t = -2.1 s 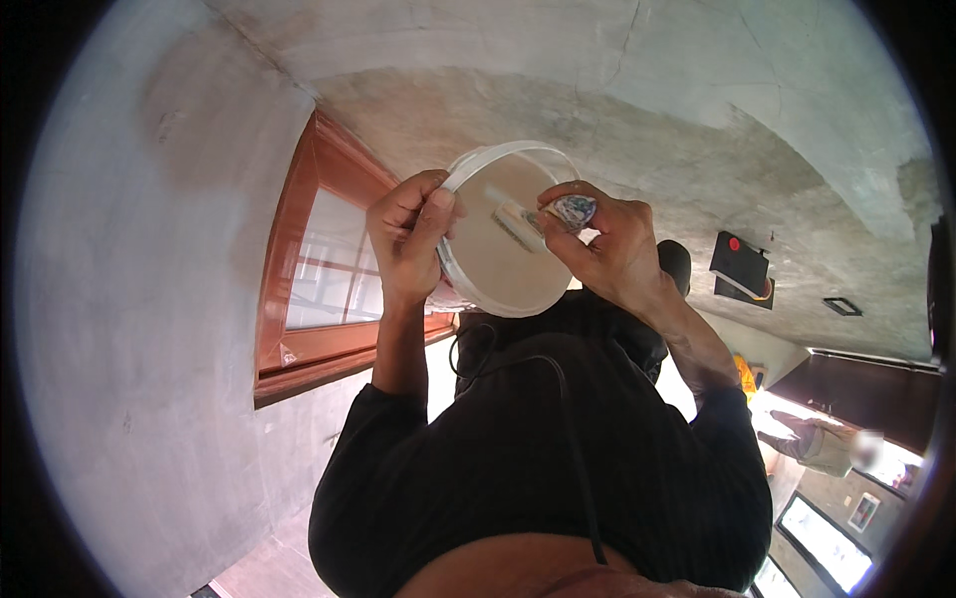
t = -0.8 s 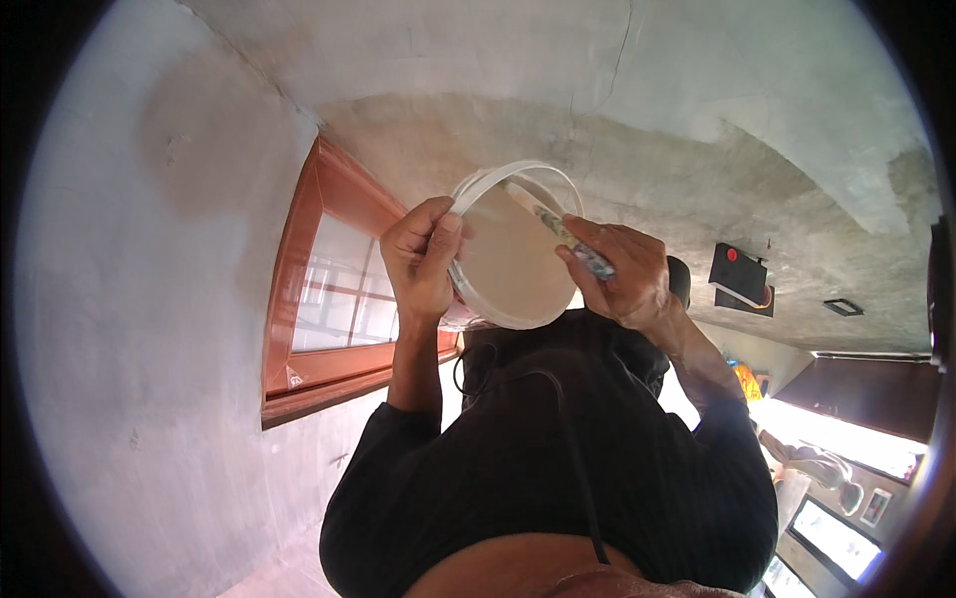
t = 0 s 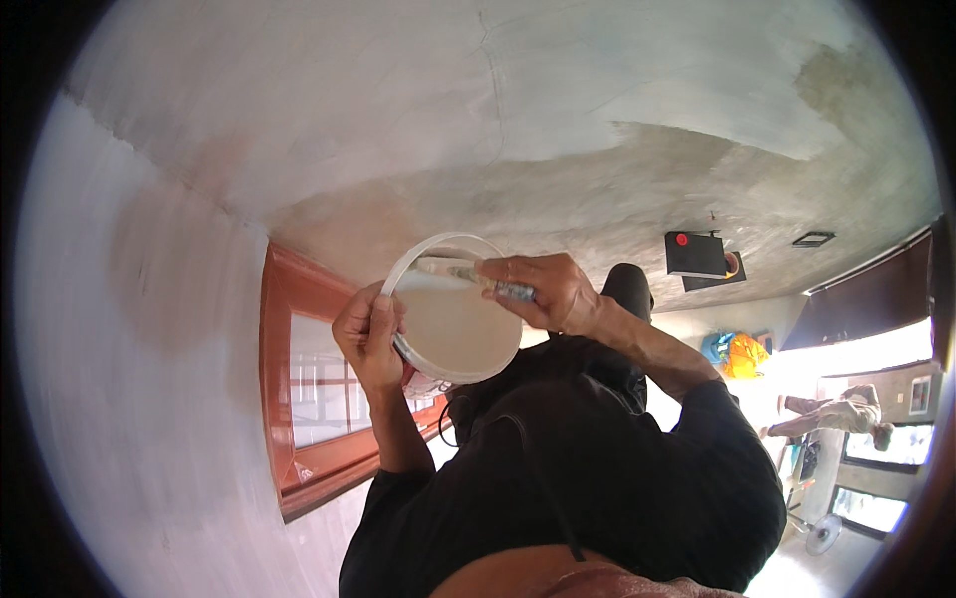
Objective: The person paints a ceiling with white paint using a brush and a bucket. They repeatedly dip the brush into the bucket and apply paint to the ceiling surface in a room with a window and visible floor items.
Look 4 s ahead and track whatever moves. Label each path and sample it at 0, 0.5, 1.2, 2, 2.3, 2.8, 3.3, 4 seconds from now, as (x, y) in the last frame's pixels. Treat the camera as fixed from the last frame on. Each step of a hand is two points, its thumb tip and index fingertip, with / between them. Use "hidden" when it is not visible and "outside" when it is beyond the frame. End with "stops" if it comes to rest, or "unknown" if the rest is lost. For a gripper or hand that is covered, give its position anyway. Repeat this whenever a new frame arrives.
paint brush: (468, 275) (481, 310) (472, 282) (480, 278) (495, 281) (469, 284) (477, 297) (490, 275)
left hand: (382, 300)/(396, 288) (377, 297)/(392, 292) (368, 303)/(386, 305) (377, 307)/(392, 292) (360, 308)/(380, 293) (363, 300)/(379, 288) (358, 301)/(378, 310) (362, 305)/(380, 301)
right hand: (494, 299)/(485, 269) (493, 294)/(486, 292) (496, 304)/(483, 281) (503, 300)/(490, 278) (518, 299)/(509, 280) (491, 292)/(484, 276) (501, 302)/(492, 286) (517, 297)/(507, 274)

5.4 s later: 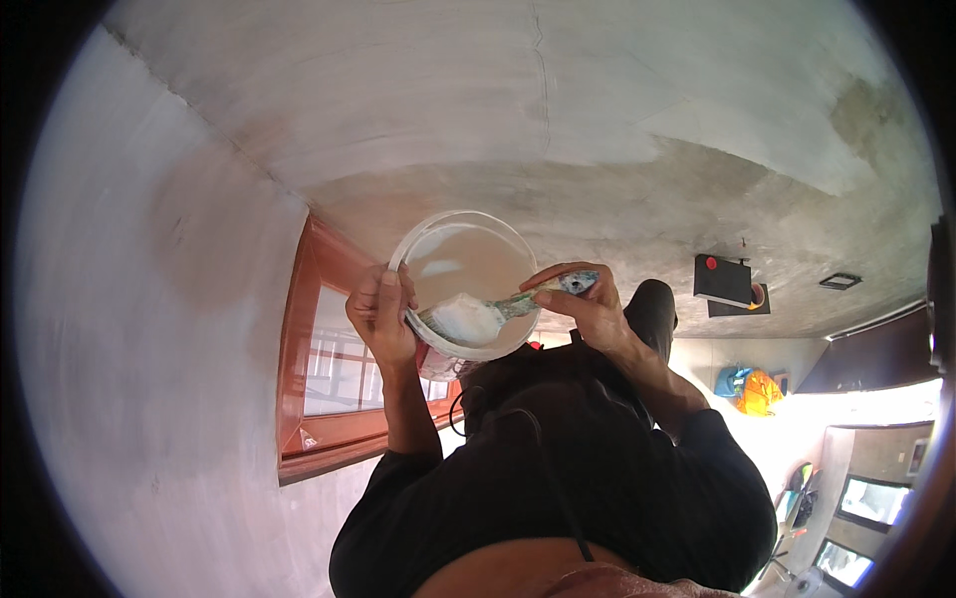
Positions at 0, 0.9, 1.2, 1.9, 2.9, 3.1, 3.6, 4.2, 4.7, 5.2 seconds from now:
white paint bucket: (468, 293) (424, 291) (413, 296) (410, 306) (418, 299) (420, 293) (417, 299) (422, 293) (419, 296) (412, 300)
paint brush: (511, 306) (756, 203) (820, 235) (688, 192) (655, 201) (754, 222) (734, 217) (831, 235) (700, 206) (845, 237)
left hand: (389, 276)/(407, 273) (332, 267)/(350, 288) (325, 272)/(337, 298) (320, 277)/(333, 302) (327, 273)/(339, 301) (328, 267)/(341, 295) (327, 279)/(342, 300) (331, 267)/(343, 292) (331, 271)/(344, 291) (329, 283)/(344, 296)
right hand: (539, 298)/(529, 286) (771, 225)/(771, 217) (828, 255)/(828, 250) (700, 217)/(706, 205) (657, 229)/(666, 213) (759, 245)/(765, 238) (739, 245)/(747, 236) (832, 246)/(836, 244) (717, 233)/(723, 220) (845, 242)/(847, 241)

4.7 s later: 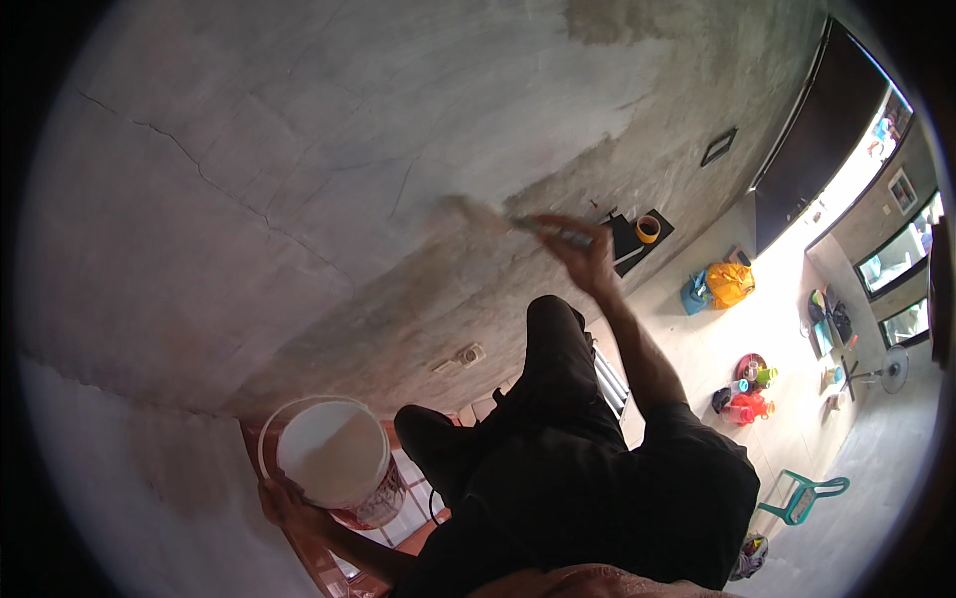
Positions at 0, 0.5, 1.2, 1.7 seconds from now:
paint brush: (515, 223) (691, 117) (382, 293) (652, 150)
left hand: (263, 481)/(283, 490) (269, 490)/(287, 492) (269, 490)/(289, 502) (269, 496)/(289, 509)
right hand: (548, 234)/(546, 217) (693, 122)/(695, 119) (405, 308)/(399, 288) (666, 160)/(668, 154)

